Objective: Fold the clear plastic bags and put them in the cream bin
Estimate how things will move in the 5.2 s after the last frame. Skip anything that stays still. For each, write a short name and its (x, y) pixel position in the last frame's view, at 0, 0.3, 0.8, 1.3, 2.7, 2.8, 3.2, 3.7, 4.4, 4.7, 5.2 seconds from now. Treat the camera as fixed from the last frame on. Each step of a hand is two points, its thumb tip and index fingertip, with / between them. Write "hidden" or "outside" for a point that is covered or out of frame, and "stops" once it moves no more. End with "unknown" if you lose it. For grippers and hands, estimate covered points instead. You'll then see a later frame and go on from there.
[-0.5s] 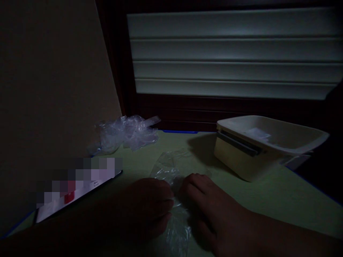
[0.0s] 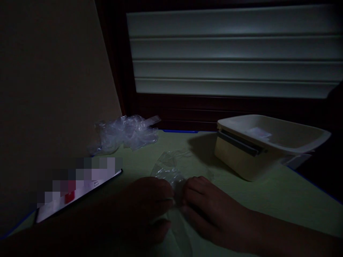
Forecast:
clear plastic bag: (178, 193) (176, 189) (179, 182) (179, 182) (177, 181) (176, 181) (175, 180) (176, 180) (178, 181) (181, 186) (182, 191)
right hand: (185, 210)/(183, 214) (182, 205)/(181, 208) (188, 200)/(191, 191) (187, 197)/(191, 187) (186, 191)/(189, 188) (186, 195)/(185, 199) (191, 204)/(176, 206) (191, 217)/(179, 218) (207, 188)/(204, 187) (206, 176)/(207, 178) (194, 174)/(186, 168)

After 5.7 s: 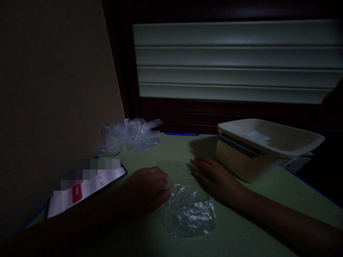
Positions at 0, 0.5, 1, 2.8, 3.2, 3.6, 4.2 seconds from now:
clear plastic bag: (185, 199) (190, 207) (191, 205) (188, 209) (192, 199) (192, 199) (190, 192)
left hand: (170, 191)/(166, 191) (166, 178)/(166, 182) (163, 172)/(160, 158) (156, 180)/(160, 182) (156, 179)/(160, 183) (154, 178)/(159, 181) (165, 175)/(164, 171)
right hand: (196, 172)/(189, 166) (199, 170)/(196, 170) (200, 163)/(200, 161) (175, 179)/(169, 179) (218, 176)/(202, 174) (200, 166)/(197, 169) (204, 164)/(204, 167)

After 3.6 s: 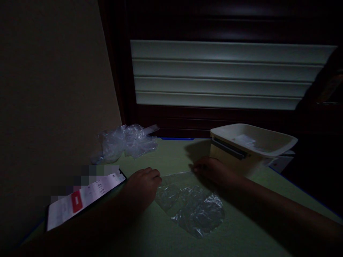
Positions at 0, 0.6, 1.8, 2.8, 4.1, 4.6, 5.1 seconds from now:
clear plastic bag: (190, 202) (189, 195) (190, 200) (190, 203) (188, 205) (193, 201) (192, 200)
left hand: (153, 184)/(159, 186) (164, 179)/(163, 176) (163, 183)/(165, 180) (157, 192)/(161, 198) (157, 196)/(163, 198) (158, 195)/(163, 198) (163, 188)/(169, 185)
right hand: (196, 169)/(194, 172) (201, 167)/(200, 170) (199, 178)/(199, 178) (206, 183)/(197, 188) unknown

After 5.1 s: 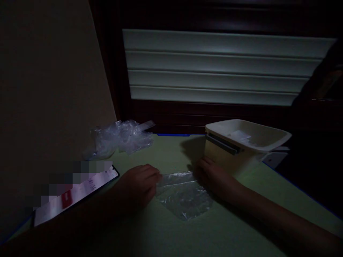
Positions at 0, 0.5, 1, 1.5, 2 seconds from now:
left hand: (156, 183)/(162, 180) (158, 182)/(157, 184) (157, 183)/(157, 183) (157, 186)/(159, 185) (159, 187)/(161, 193)
right hand: (198, 171)/(198, 175) (199, 168)/(197, 169) (199, 182)/(193, 170) (200, 180)/(198, 180) (205, 185)/(203, 187)

